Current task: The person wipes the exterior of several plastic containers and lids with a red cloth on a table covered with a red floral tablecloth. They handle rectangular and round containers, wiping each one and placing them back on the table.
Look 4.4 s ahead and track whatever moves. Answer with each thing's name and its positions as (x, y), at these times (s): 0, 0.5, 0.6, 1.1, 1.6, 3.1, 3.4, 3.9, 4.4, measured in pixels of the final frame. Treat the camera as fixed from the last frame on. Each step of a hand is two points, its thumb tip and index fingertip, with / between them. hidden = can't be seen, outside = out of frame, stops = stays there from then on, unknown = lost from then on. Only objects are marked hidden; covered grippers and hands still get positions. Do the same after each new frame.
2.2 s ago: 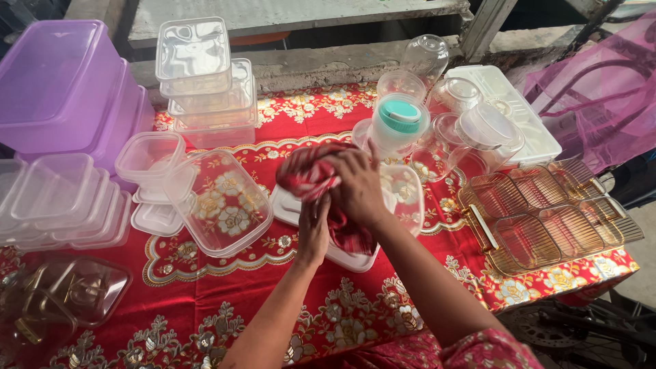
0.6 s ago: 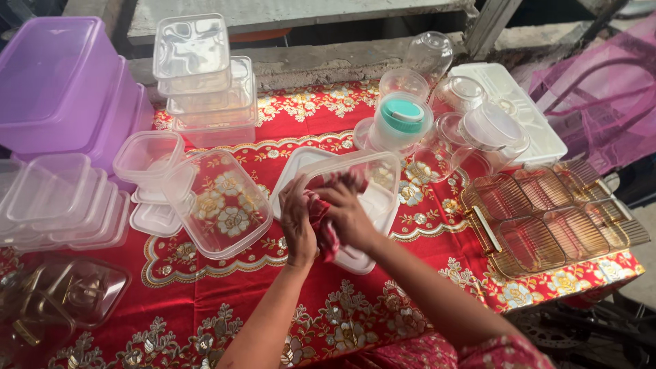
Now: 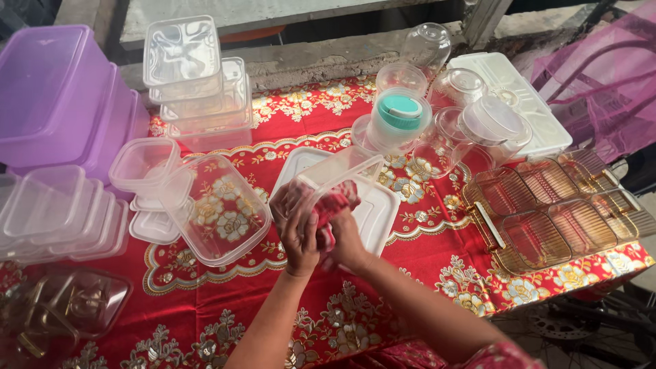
red checked cloth: (326, 208) (326, 208) (333, 203) (385, 188) (373, 193) (336, 147) (315, 174) (406, 168) (375, 219)
shallow clear rectangular container: (336, 187) (337, 186) (333, 189) (321, 179) (316, 185) (358, 204) stops
plain white rectangular lid: (369, 220) (369, 220) (369, 220) (369, 220) (369, 220) (315, 205) (311, 201) (331, 203) (321, 213)
left hand: (315, 212)/(312, 191) (298, 206)/(296, 186) (290, 206)/(290, 188) (285, 197)/(273, 175) (304, 198)/(287, 174) (284, 203)/(303, 183) (275, 201)/(302, 184) (318, 204)/(303, 172) (308, 209)/(311, 188)
right hand: (314, 227)/(313, 207) (320, 254)/(311, 219) (331, 226)/(326, 210) (384, 211)/(379, 194) (363, 218)/(370, 197) (342, 164)/(340, 143) (298, 221)/(297, 190) (409, 172)/(409, 139) (392, 206)/(389, 182)

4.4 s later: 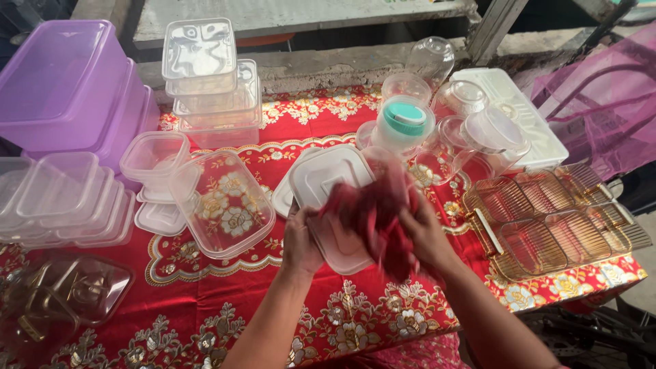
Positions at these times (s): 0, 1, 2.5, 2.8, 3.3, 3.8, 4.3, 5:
red checked cloth: (379, 220) (335, 196) (349, 278) stops
shallow clear rectangular container: (377, 176) (377, 176) (348, 204) (354, 198) (359, 193) (368, 181) (369, 175) (348, 171)
plain white rectangular lid: (333, 205) (308, 174) (353, 184) (356, 191) (361, 187) (367, 187) (368, 195) (347, 182)
left hand: (315, 206)/(318, 187) (264, 199)/(287, 206) (311, 195)/(297, 178) (312, 193)/(298, 177) (321, 186)/(309, 171) (324, 185)/(314, 175) (341, 208)/(328, 186) (309, 192)/(303, 191)
right hand: (397, 206)/(395, 184) (320, 249)/(305, 223) (397, 176)/(389, 164) (399, 171)/(393, 160) (407, 177)/(405, 160) (413, 169)/(409, 156) (401, 193)/(411, 187) (409, 179)/(405, 177)

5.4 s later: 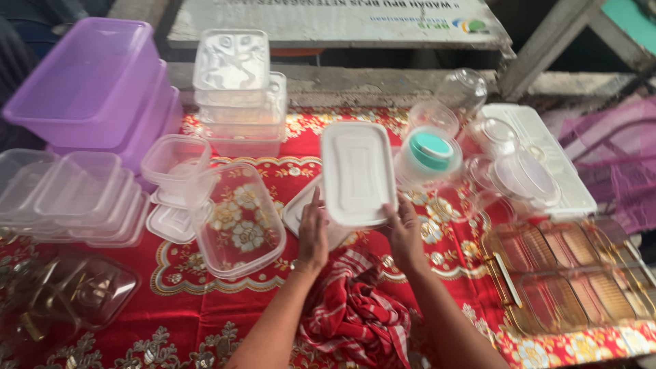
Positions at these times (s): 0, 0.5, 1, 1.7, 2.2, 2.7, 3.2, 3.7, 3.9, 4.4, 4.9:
red checked cloth: (354, 310) (354, 310) (354, 310) (331, 312) (402, 243) (389, 212) (354, 185) (309, 234) (357, 235) (311, 260) (394, 193)
shallow clear rectangular container: (357, 180) (328, 129) (313, 132) stops
plain white rectangular lid: (358, 172) (327, 117) (312, 121) stops
deep clear rectangular container: (238, 218) (238, 218) (238, 218) (238, 218) (238, 218) (334, 211) (342, 204) (303, 196) (320, 197) (297, 189) (343, 218)
left hand: (322, 209)/(320, 190) (351, 228)/(335, 202) (347, 233)/(333, 203) (329, 224)/(317, 198) (297, 223)/(253, 191) (318, 221)/(325, 216) (333, 217)/(341, 221) (274, 207)/(288, 207) (284, 208)/(303, 211) (256, 214)/(272, 233) (316, 225)/(324, 225)
right hand: (388, 206)/(389, 191) (356, 140)/(350, 138) (341, 140)/(335, 142) (335, 314)/(333, 264) (418, 218)/(409, 209) (420, 213)/(422, 189) (350, 151)/(348, 134) (317, 269)/(306, 253) (384, 216)/(373, 204) (336, 266)/(311, 256) (398, 160)/(388, 143)

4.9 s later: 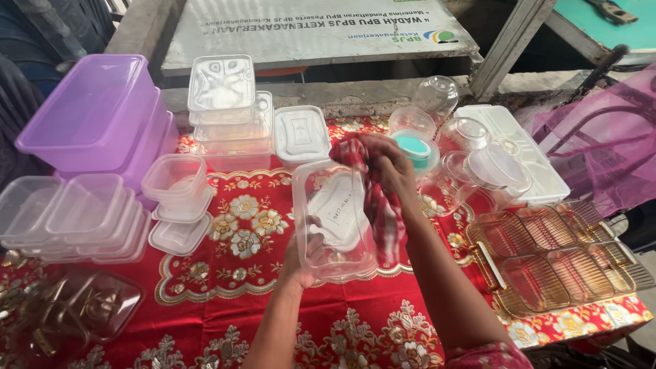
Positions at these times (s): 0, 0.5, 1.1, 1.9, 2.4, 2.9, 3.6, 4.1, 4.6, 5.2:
red checked cloth: (377, 190) (372, 209) (368, 203) (335, 239) (327, 238) (322, 208) (336, 230) (338, 210) (329, 236) (338, 212)
deep clear rectangular container: (333, 219) (331, 208) (333, 236) (331, 227) (332, 230) (326, 233) (334, 232) (340, 241) (325, 232) (342, 243)
left hand: (307, 227)/(315, 227) (327, 235)/(295, 194) (304, 232)/(321, 201) (290, 216)/(315, 211) (293, 221)/(331, 217) (301, 230)/(324, 220) (320, 246)/(317, 204) (306, 228)/(339, 216) (297, 230)/(327, 221) (310, 236)/(340, 222)
right hand: (377, 158)/(367, 144) (377, 172)/(373, 167) (350, 198)/(367, 163) (326, 236)/(315, 227) (311, 216)/(301, 210) (332, 220)/(318, 203) (342, 206)/(340, 212) (359, 221)/(344, 213) (340, 236)/(332, 222) (341, 230)/(332, 220)

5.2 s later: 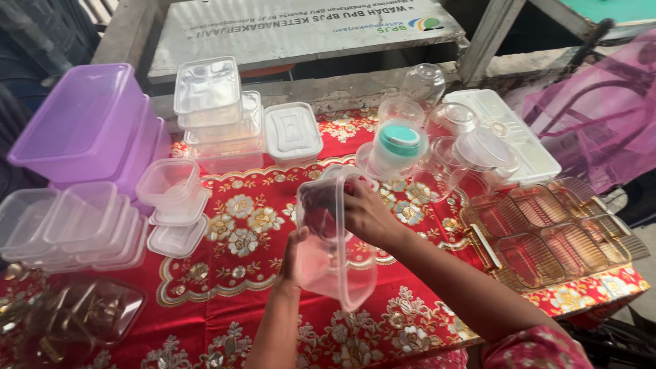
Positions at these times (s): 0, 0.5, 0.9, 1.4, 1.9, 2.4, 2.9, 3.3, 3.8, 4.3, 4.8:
red checked cloth: (330, 205) (315, 245) (362, 197) (336, 204) (322, 189) (340, 176) (384, 192) (406, 203) stops
deep clear rectangular container: (336, 236) (300, 219) (289, 210) (249, 220) (249, 220) (249, 220) (249, 220) (249, 220) (249, 220) (308, 235) (309, 233)
white lid with handwritten numbers: (324, 193) (324, 193) (324, 193) (324, 193) (333, 203) (324, 205) (328, 200) (330, 217) (320, 209) (266, 244) (262, 234)
left hand: (303, 230)/(333, 215) (270, 221)/(311, 215) (247, 211)/(262, 197) (292, 227)/(306, 225) (324, 240)/(319, 224) (322, 241)/(322, 223) (323, 237)/(322, 227) (359, 235)/(345, 230) (210, 223)/(169, 223) (261, 213)/(251, 202) (265, 211)/(255, 203)
right hand: (334, 223)/(324, 213) (331, 253)/(320, 241) (370, 185)/(364, 177) (347, 205)/(349, 195) (327, 209)/(315, 198) (339, 190)/(331, 185) (392, 207)/(378, 196) (389, 209)/(391, 203) (362, 187)/(359, 170) (324, 207)/(322, 189) (324, 206)/(323, 183)

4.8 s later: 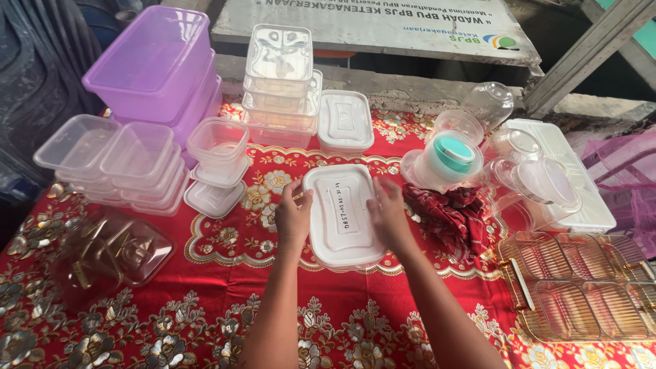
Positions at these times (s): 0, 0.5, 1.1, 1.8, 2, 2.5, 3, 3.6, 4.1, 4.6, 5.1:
deep clear rectangular container: (344, 223) (347, 222) (349, 226) (344, 223) (352, 223) (367, 234) (367, 240) (364, 199) (368, 198) (365, 218) (353, 222)
white lid with handwritten numbers: (343, 214) (347, 214) (349, 217) (346, 215) (354, 215) (369, 228) (368, 236) (369, 221) (370, 223) (372, 228) (357, 215)
left hand: (310, 192)/(301, 182) (340, 209)/(313, 184) (342, 209)/(315, 182) (338, 207)/(314, 184) (321, 193)/(301, 176) (327, 201)/(320, 200) (326, 195)/(328, 206) (372, 246)/(366, 228) (374, 244)/(375, 235) (335, 206)/(323, 199) (310, 189)/(302, 189)
right hand: (370, 202)/(374, 178) (365, 206)/(366, 183) (361, 164)/(353, 167) (377, 204)/(377, 198) (373, 197)/(370, 189) (406, 188)/(407, 197) (394, 190)/(392, 196) (379, 249)/(381, 222) (383, 247)/(386, 232) (396, 219)/(418, 208) (398, 209)/(407, 216)

